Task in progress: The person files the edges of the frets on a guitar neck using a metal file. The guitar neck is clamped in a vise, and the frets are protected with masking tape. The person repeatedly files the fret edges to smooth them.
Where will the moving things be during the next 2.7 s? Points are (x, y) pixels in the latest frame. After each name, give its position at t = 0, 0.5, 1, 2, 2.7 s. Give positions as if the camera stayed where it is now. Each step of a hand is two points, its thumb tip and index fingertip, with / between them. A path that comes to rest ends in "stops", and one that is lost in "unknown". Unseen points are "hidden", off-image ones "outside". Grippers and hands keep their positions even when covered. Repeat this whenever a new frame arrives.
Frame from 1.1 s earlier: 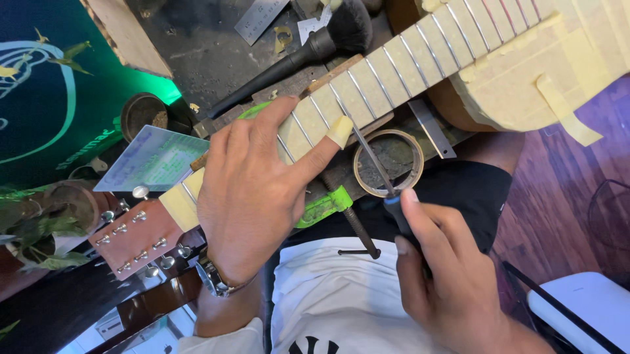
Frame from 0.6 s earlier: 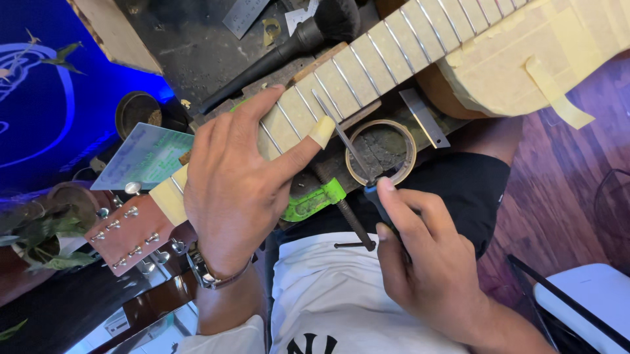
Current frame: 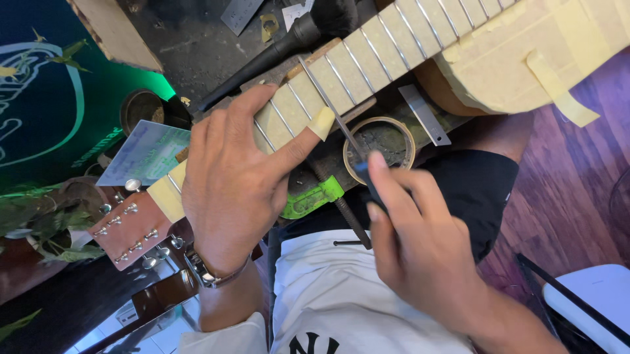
metal file with black and blue handle: (358, 157) (361, 176) (373, 184) (378, 165) (369, 174)
left hand: (263, 174)/(310, 129) (274, 159)/(312, 132) (268, 156)/(318, 127) (270, 151)/(314, 125) (277, 168)/(312, 130)
right hand: (379, 207)/(379, 158) (382, 223)/(379, 177) (391, 231)/(389, 182) (405, 213)/(402, 165) (391, 222)/(384, 177)

